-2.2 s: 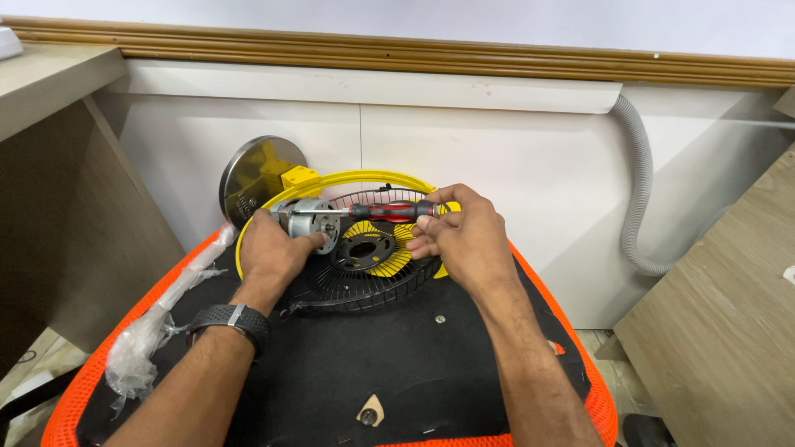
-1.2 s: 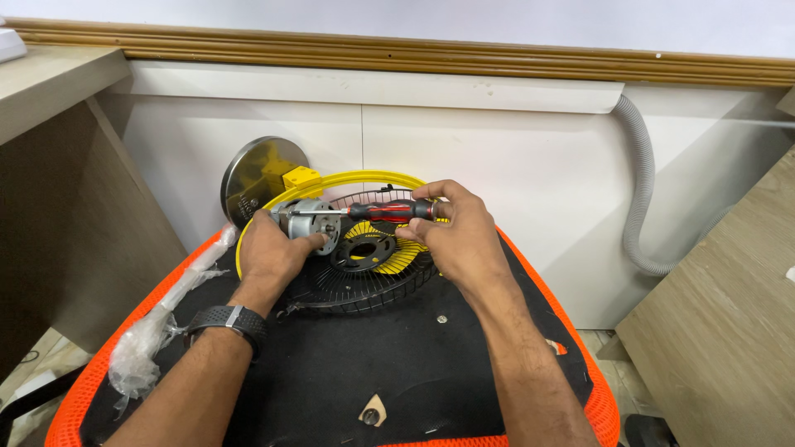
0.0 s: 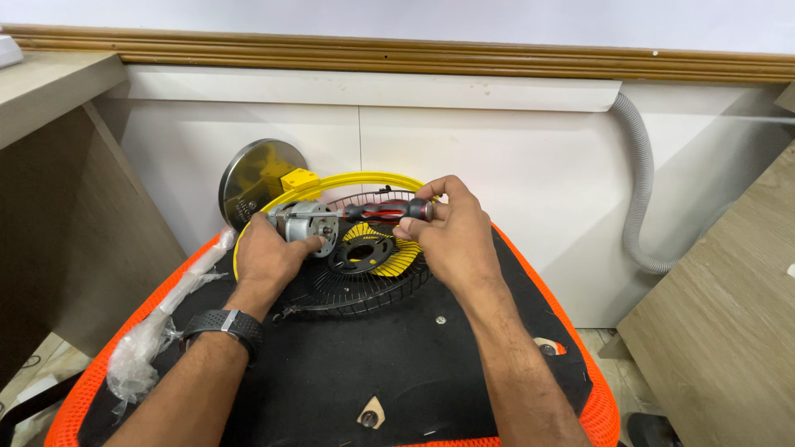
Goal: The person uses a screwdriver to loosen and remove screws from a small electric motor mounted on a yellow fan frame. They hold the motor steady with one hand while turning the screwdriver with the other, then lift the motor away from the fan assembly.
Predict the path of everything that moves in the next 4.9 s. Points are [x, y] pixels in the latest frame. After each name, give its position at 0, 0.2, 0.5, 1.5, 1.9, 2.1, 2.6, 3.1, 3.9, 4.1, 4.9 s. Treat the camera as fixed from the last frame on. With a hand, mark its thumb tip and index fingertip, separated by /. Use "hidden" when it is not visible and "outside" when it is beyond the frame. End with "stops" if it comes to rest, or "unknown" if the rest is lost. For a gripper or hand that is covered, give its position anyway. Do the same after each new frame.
right hand: [408, 221]/[418, 200] [403, 197]/[412, 213] [400, 196]/[415, 234] [388, 190]/[404, 237] [393, 210]/[400, 195] [391, 200]/[402, 216] [366, 216]/[393, 178] [367, 205]/[389, 225] [375, 206]/[398, 215] [377, 199]/[399, 219] [376, 209]/[395, 225]

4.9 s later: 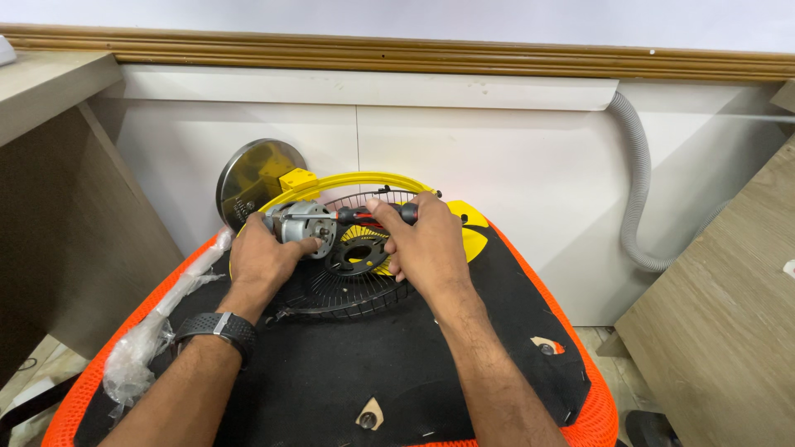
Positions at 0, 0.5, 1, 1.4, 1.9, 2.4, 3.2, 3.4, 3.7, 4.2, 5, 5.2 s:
red and black screwdriver: [358, 216] [394, 202] [392, 205] [403, 208] [394, 207] [388, 209] [375, 217] [375, 217] [375, 218] [381, 210] stops
silver motor with yellow fan frame: [307, 228] [309, 229] [310, 230] [308, 229] [331, 229] [317, 230] [312, 232] stops
left hand: [318, 246]/[269, 227] [319, 247]/[272, 200] [322, 238]/[273, 209] [319, 234]/[261, 212] [344, 238]/[292, 202] [330, 243]/[281, 198] [331, 235]/[285, 197] [332, 235]/[285, 198] [331, 236]/[287, 193] [331, 235]/[290, 199] [331, 236]/[289, 201] [333, 235]/[288, 209]
right hand: [372, 208]/[393, 224] [420, 198]/[421, 206] [419, 201]/[419, 209] [418, 209]/[429, 217] [420, 215]/[430, 215] [419, 215]/[414, 215] [407, 218]/[408, 216] [409, 219]/[409, 217] [408, 221]/[408, 217] [407, 223]/[420, 199] [414, 196]/[427, 203] [410, 209]/[422, 185]

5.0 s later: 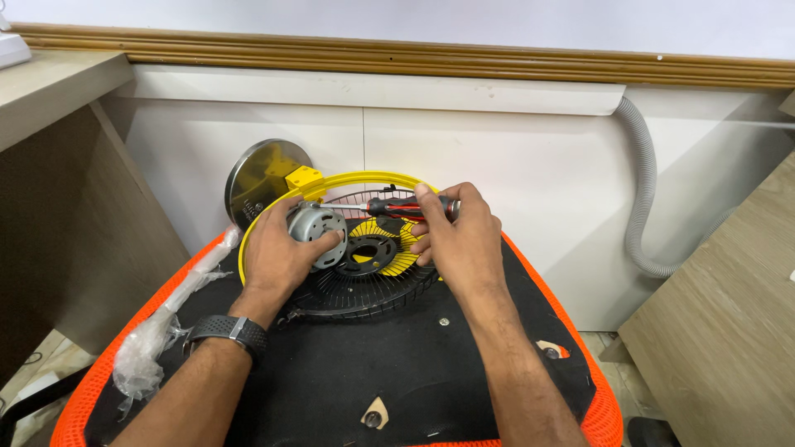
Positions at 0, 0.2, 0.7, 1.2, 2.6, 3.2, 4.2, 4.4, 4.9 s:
right hand: [423, 198]/[435, 205] [419, 210]/[431, 187] [419, 196]/[429, 191] [422, 203]/[433, 191] [430, 184]/[441, 217] [436, 193]/[441, 197] [432, 184]/[438, 221] [431, 185]/[439, 230] [425, 215]/[431, 190]

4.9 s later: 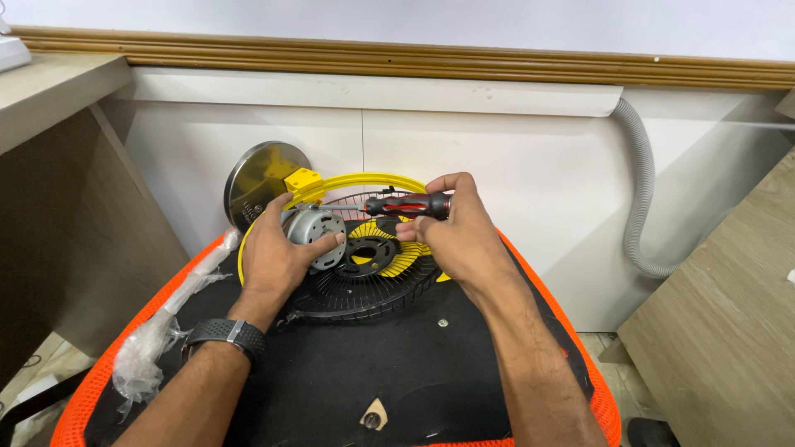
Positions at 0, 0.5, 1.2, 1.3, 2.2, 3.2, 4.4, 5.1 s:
right hand: [423, 217]/[429, 192] [419, 187]/[431, 211] [414, 204]/[434, 178] [424, 197]/[426, 183] [422, 180]/[431, 225] [399, 197]/[412, 185] [389, 173]/[414, 207] [401, 186]/[415, 212]

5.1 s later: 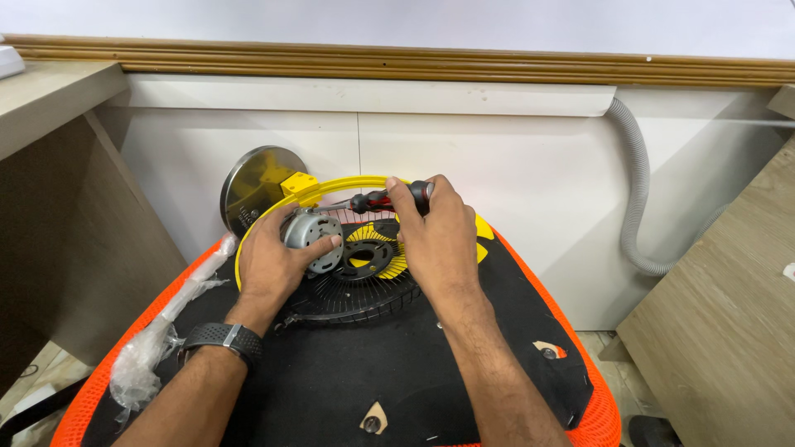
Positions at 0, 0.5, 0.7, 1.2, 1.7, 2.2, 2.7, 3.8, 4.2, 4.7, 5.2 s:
red and black screwdriver: [370, 201] [369, 201] [371, 203] [378, 206] [377, 194] [381, 200] [384, 198] [384, 201] [385, 200] [387, 198] [394, 197]
right hand: [394, 187]/[409, 213] [394, 189]/[408, 202] [396, 189]/[416, 214] [402, 195]/[415, 203] [393, 177]/[409, 181] [387, 193]/[414, 180] [391, 197]/[410, 183] [388, 199]/[408, 184] [390, 200]/[408, 186] [400, 202]/[406, 186] [408, 187]/[418, 187]

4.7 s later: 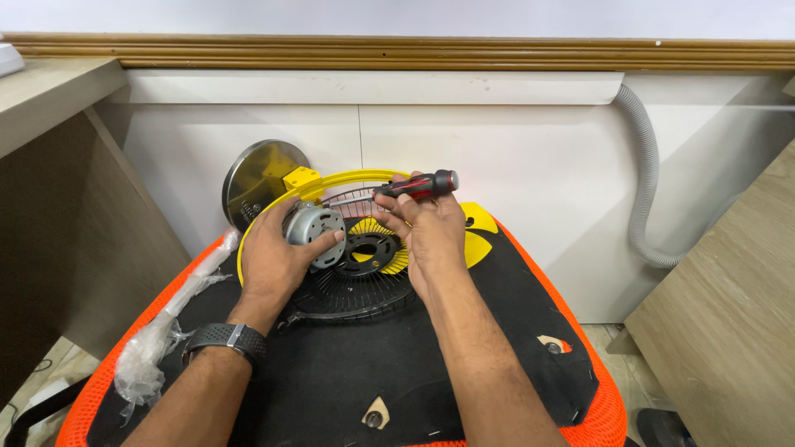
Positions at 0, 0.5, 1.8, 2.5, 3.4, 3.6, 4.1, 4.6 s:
right hand: [402, 195]/[409, 180] [411, 180]/[420, 180] [381, 197]/[393, 187] [381, 188]/[389, 188] [381, 196]/[398, 181] [387, 191]/[388, 188] [385, 194]/[391, 194] [378, 195]/[383, 195]

